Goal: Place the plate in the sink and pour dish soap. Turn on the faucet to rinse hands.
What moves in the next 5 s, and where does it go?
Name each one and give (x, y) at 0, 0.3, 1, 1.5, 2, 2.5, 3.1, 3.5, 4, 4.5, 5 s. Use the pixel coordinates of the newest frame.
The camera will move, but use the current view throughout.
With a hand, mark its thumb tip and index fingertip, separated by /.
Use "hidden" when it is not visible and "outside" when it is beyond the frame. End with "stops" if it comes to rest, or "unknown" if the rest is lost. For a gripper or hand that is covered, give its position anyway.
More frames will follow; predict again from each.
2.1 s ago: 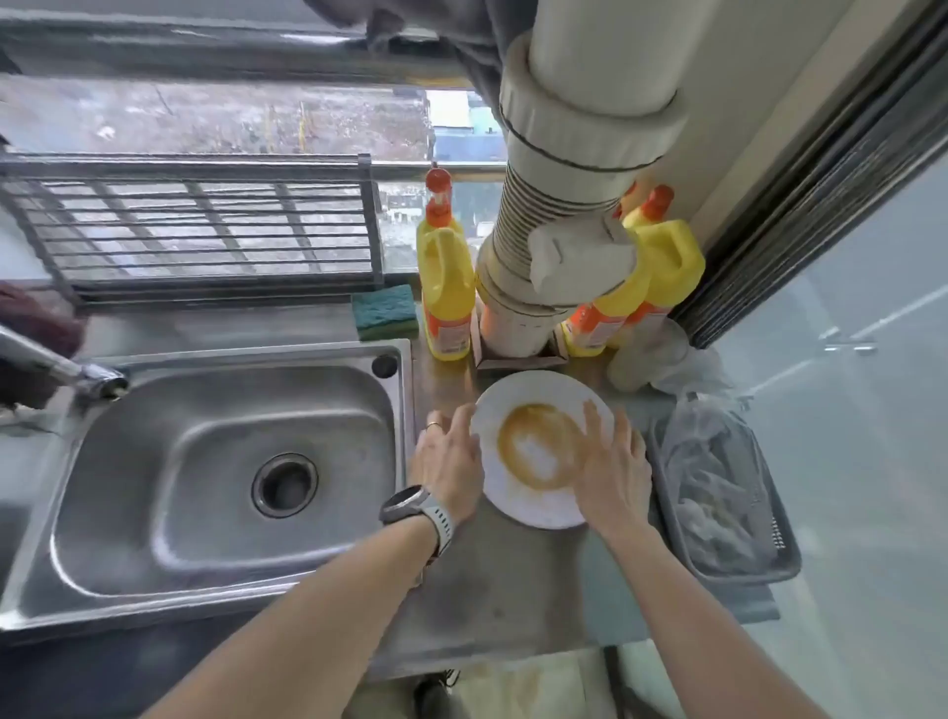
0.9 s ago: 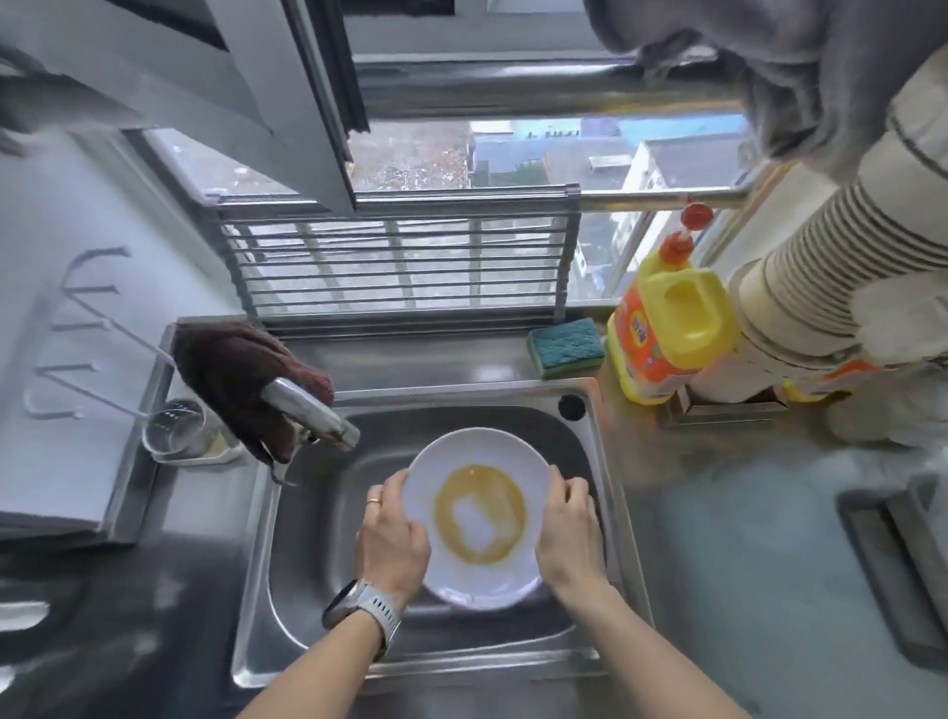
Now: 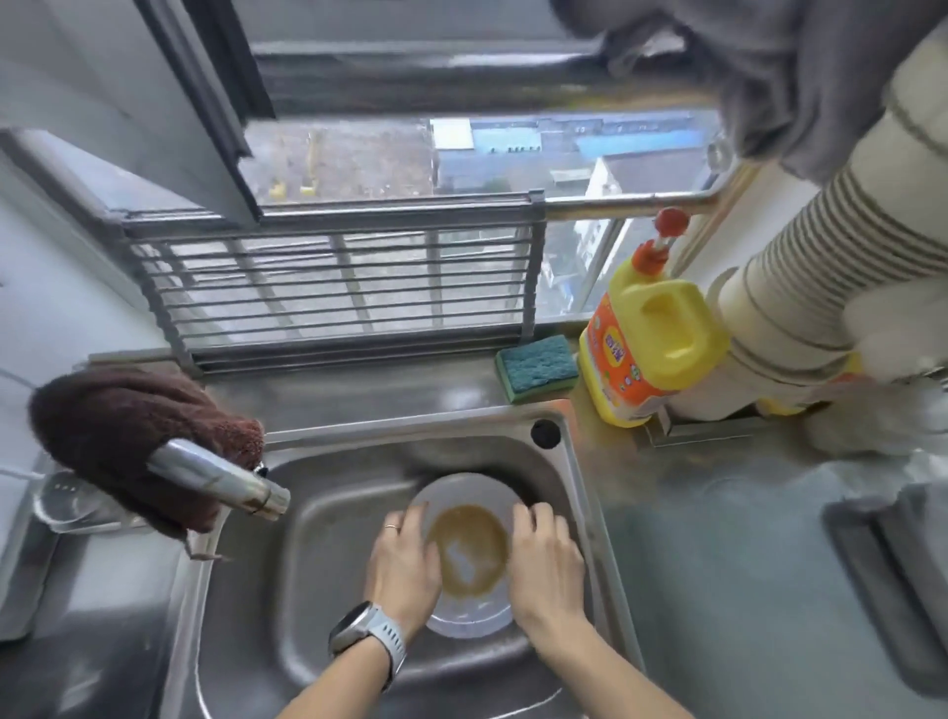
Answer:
yellow dish soap bottle with orange pump: (646, 341) (646, 341) (619, 379) (384, 553) (361, 630) (366, 621) (363, 627) (442, 542) (730, 484) (790, 468) (757, 480)
left hand: (428, 549)/(422, 506) (581, 407)/(583, 395) (692, 298)/(646, 313) (329, 613)/(327, 567) (283, 688)/(292, 652) (299, 658)/(341, 592) (299, 673)/(330, 609) (410, 681)/(407, 645) (691, 559)/(687, 526) (679, 542)/(667, 521) (348, 544)/(347, 542)
right hand: (530, 575)/(521, 534) (653, 433)/(657, 408) (693, 317)/(692, 299) (392, 554)/(424, 568) (350, 630)/(368, 628) (352, 625)/(377, 611) (331, 641)/(387, 636) (364, 594)/(374, 640) (924, 533)/(902, 485) outside (439, 529)/(431, 544)

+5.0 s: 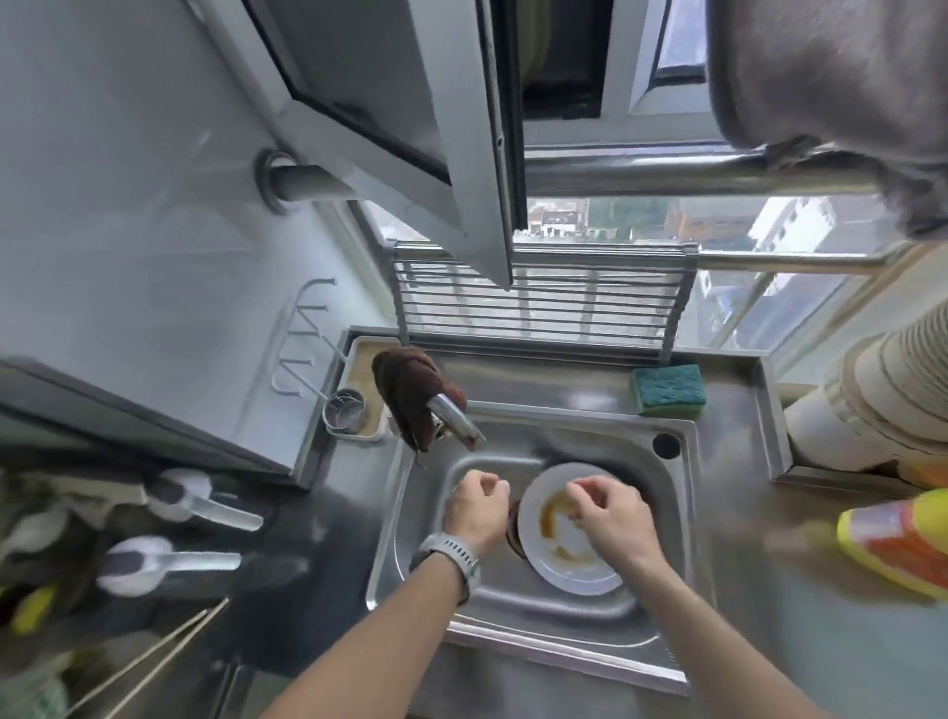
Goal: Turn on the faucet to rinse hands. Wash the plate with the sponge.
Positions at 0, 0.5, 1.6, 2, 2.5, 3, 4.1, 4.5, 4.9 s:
green sponge: (668, 390) (668, 390) (668, 390) (668, 390) (668, 390) (668, 390) (668, 390) (652, 392) (582, 504)
left hand: (503, 485)/(501, 485) (434, 432)/(430, 450) (439, 436)/(432, 432) (442, 434)/(436, 431) (445, 436)/(439, 434) (444, 434)/(436, 431) (518, 487)/(534, 501) (511, 491)/(529, 501) (514, 509)/(521, 519)
right hand: (569, 490)/(561, 499) (429, 438)/(441, 453) (433, 438)/(438, 436) (434, 438)/(438, 439) (435, 440)/(441, 436) (436, 439)/(442, 437) (632, 423)/(629, 406) (667, 409)/(653, 375) (565, 512)/(593, 491)

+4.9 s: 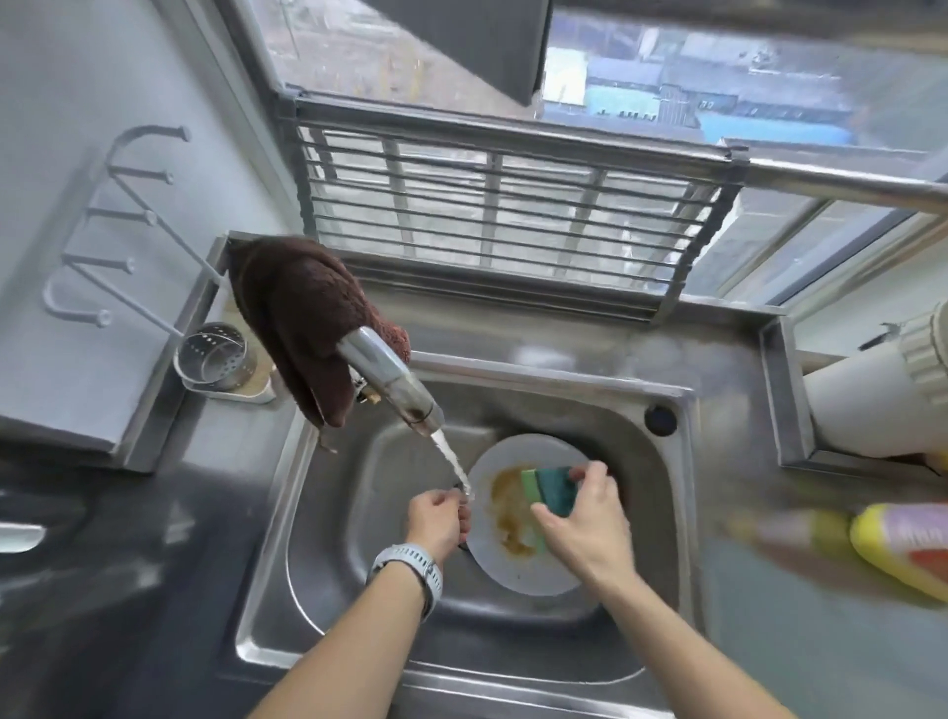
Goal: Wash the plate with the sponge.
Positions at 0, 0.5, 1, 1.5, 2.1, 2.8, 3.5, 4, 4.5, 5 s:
white plate: (529, 514) (537, 510) (515, 511) (509, 514) (508, 520) (516, 516) (510, 518) (514, 536) (499, 528) (498, 515)
green sponge: (551, 492) (501, 519) (492, 529) (480, 483) (483, 535) (512, 537) (532, 516) (480, 516) (508, 476) (505, 531)
left hand: (460, 496)/(470, 510) (477, 525)/(460, 523) (455, 523)/(445, 510) (450, 518)/(445, 510) (456, 524)/(450, 514) (458, 520)/(458, 505) (456, 509)/(462, 494) (447, 488)/(459, 483) (420, 473)/(443, 480) (420, 460)/(442, 476)
right hand: (532, 505)/(569, 477) (486, 529)/(520, 487) (494, 555)/(501, 514) (485, 501)/(491, 472) (479, 541)/(494, 518) (510, 547)/(521, 521) (524, 525)/(540, 494) (466, 522)/(483, 495) (500, 493)/(514, 461) (496, 548)/(511, 511)

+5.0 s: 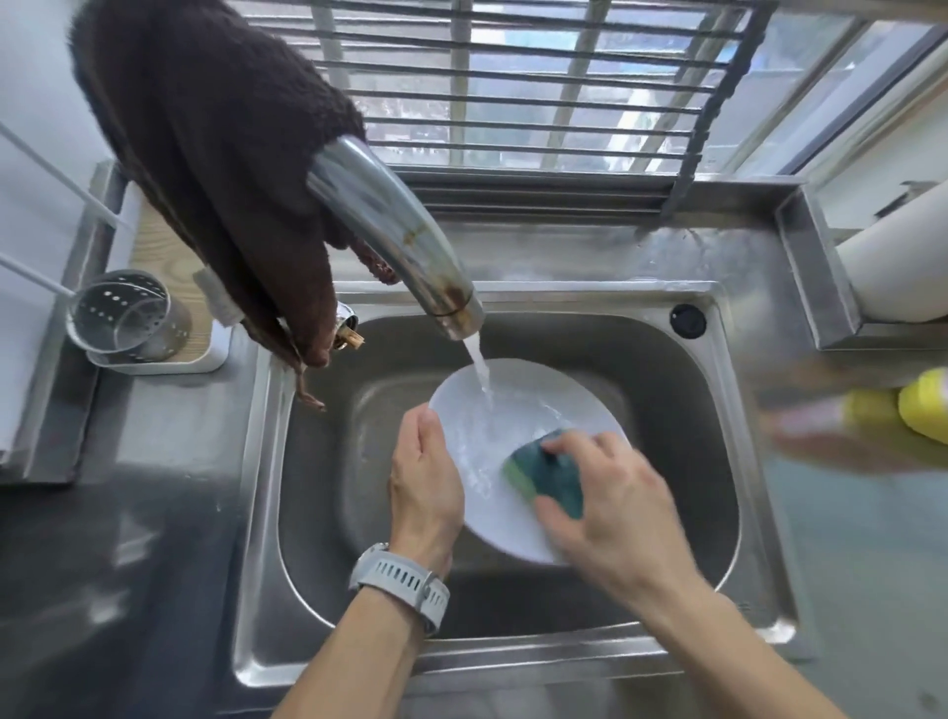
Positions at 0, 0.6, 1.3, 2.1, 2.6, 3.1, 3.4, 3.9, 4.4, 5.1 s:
white plate: (526, 457) (521, 456) (557, 470) (518, 464) (534, 466) (507, 437) (498, 438) (529, 457) (514, 461) (500, 449)
green sponge: (544, 471) (527, 395) (467, 418) (541, 404) (503, 376) (509, 488) (547, 425) (465, 444) (551, 493) (520, 502)
left hand: (426, 407)/(455, 423) (426, 405)/(454, 420) (430, 402)/(454, 405) (418, 422)/(442, 423) (432, 421)/(458, 424) (407, 412)/(421, 407) (423, 418)/(429, 408) (424, 414)/(454, 416) (421, 418)/(447, 411) (422, 419)/(431, 421)
right hand: (535, 493)/(545, 447) (527, 413)/(535, 376) (460, 435)/(466, 394) (542, 416)/(551, 381) (497, 392)/(512, 358) (506, 515)/(497, 458) (549, 440)/(557, 398) (462, 458)/(469, 416) (542, 518)/(547, 464) (516, 530)/(515, 469)

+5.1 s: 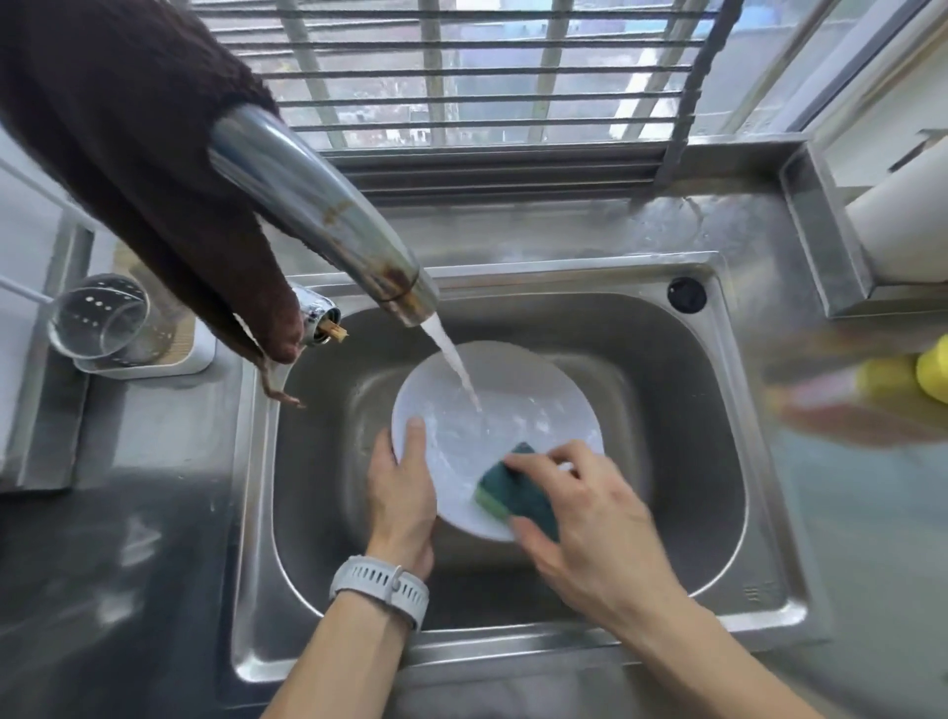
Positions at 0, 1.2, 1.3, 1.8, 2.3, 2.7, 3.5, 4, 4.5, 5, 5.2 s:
white plate: (496, 437) (449, 443) (459, 435) (490, 433) (507, 468) (489, 459) (490, 430) (478, 435) (523, 449) (500, 424) (479, 423)
green sponge: (515, 491) (501, 485) (530, 472) (516, 389) (464, 383) (509, 347) (462, 402) (570, 417) (395, 392) (478, 466) (535, 411)
left hand: (414, 410)/(425, 412) (455, 432)/(463, 436) (458, 439)/(467, 434) (438, 411)/(446, 420) (465, 439)/(455, 418) (432, 457)/(431, 434) (415, 431)/(427, 410) (398, 435)/(407, 416) (402, 432)/(446, 411) (425, 413)/(465, 419) (428, 414)/(435, 394)
right hand: (511, 518)/(510, 458) (501, 525)/(506, 444) (505, 516)/(525, 432) (496, 404)/(507, 364) (455, 406)/(449, 358) (496, 350)/(503, 323) (440, 423)/(456, 369) (559, 429)/(579, 383) (386, 432)/(385, 387) (492, 510)/(466, 446) (525, 440)/(530, 382)

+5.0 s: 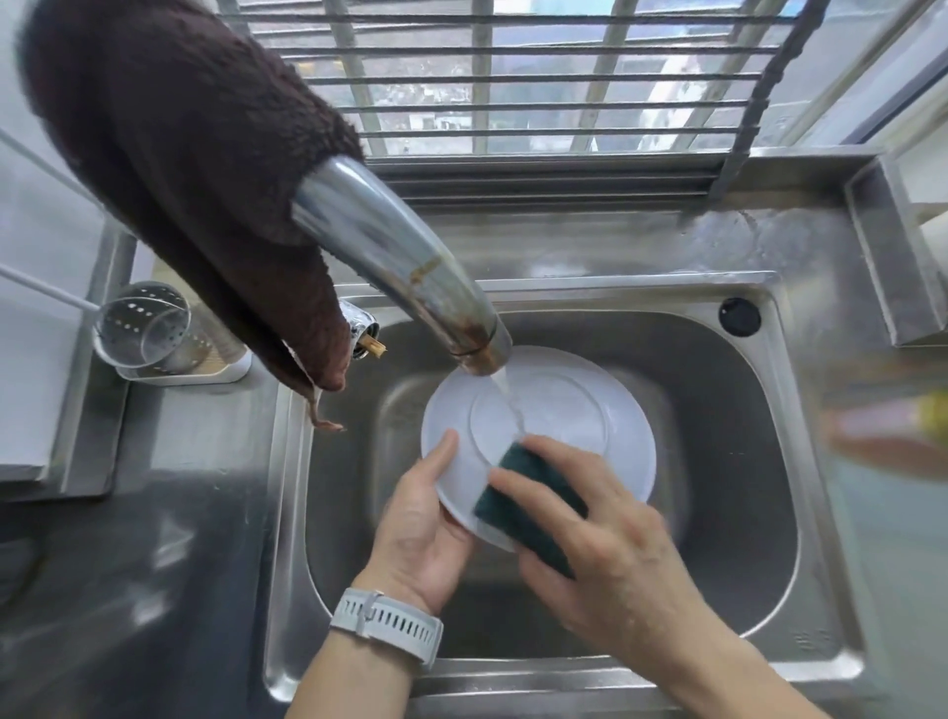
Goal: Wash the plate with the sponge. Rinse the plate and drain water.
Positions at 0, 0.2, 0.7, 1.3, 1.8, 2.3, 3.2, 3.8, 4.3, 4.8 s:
white plate: (538, 446) (516, 445) (515, 463) (531, 458) (521, 471) (504, 471) (559, 460) (600, 438) (491, 449) (543, 479)
green sponge: (527, 506) (583, 445) (610, 402) (645, 437) (645, 437) (645, 437) (645, 437) (645, 437) (645, 437) hidden
left hand: (461, 432)/(501, 439) (464, 433)/(470, 412) (505, 459)/(513, 450) (538, 524)/(518, 466) (435, 463)/(430, 434) (393, 456)/(408, 440) (439, 427)/(471, 420) (531, 392)/(524, 420) (405, 406)/(426, 421) (450, 481)/(462, 486)
right hand: (530, 539)/(505, 472) (564, 465)/(571, 405) (603, 422)/(621, 389) (586, 438)/(569, 432) (579, 456)/(573, 455) (522, 494)/(549, 414) (498, 512)/(485, 438) (675, 398)/(686, 353) (567, 420)/(558, 422) (624, 410)/(610, 422)

